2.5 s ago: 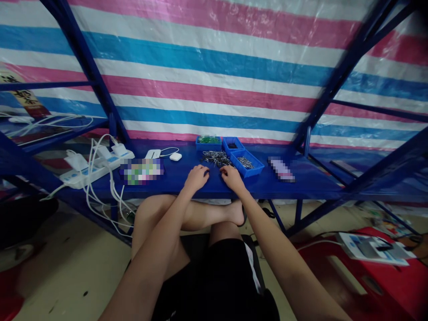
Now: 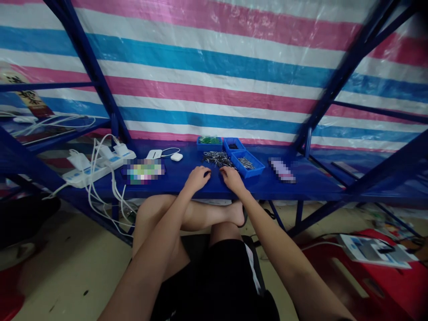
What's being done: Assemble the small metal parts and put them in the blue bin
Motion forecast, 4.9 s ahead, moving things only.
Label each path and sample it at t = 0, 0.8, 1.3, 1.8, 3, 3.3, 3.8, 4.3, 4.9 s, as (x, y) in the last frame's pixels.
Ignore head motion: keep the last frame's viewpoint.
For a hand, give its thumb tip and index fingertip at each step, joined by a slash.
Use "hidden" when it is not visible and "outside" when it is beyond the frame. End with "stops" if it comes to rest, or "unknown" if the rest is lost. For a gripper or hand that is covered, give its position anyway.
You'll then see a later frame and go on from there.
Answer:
right hand: (224, 173)/(219, 171) (217, 174)/(212, 171) stops

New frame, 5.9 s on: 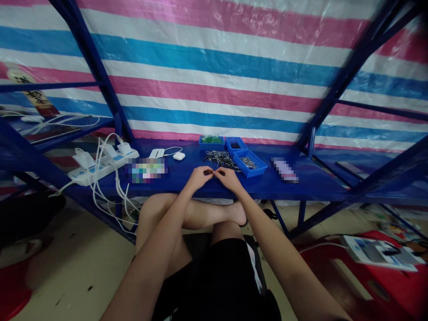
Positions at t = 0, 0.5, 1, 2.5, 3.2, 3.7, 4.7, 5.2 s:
right hand: (215, 172)/(214, 175) (216, 172)/(215, 175) (213, 175)/(213, 174) (230, 145)/(231, 147) (215, 171)/(213, 170) (218, 173)/(216, 172) (219, 172)/(217, 171) (222, 170)/(221, 167)

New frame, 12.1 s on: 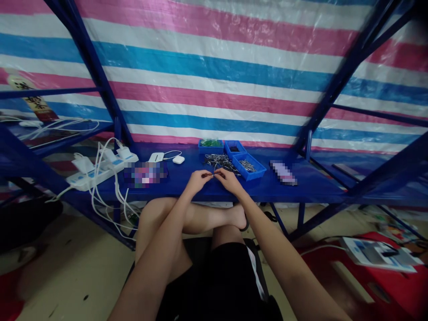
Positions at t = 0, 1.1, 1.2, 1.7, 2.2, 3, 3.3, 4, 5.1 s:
right hand: (216, 175)/(214, 173) (240, 162)/(241, 161) (232, 169)/(232, 168) (229, 174)/(226, 172) (227, 174)/(223, 174) (226, 177)/(220, 174) (223, 177)/(219, 174) (216, 176)/(214, 176) (215, 177)/(213, 179)

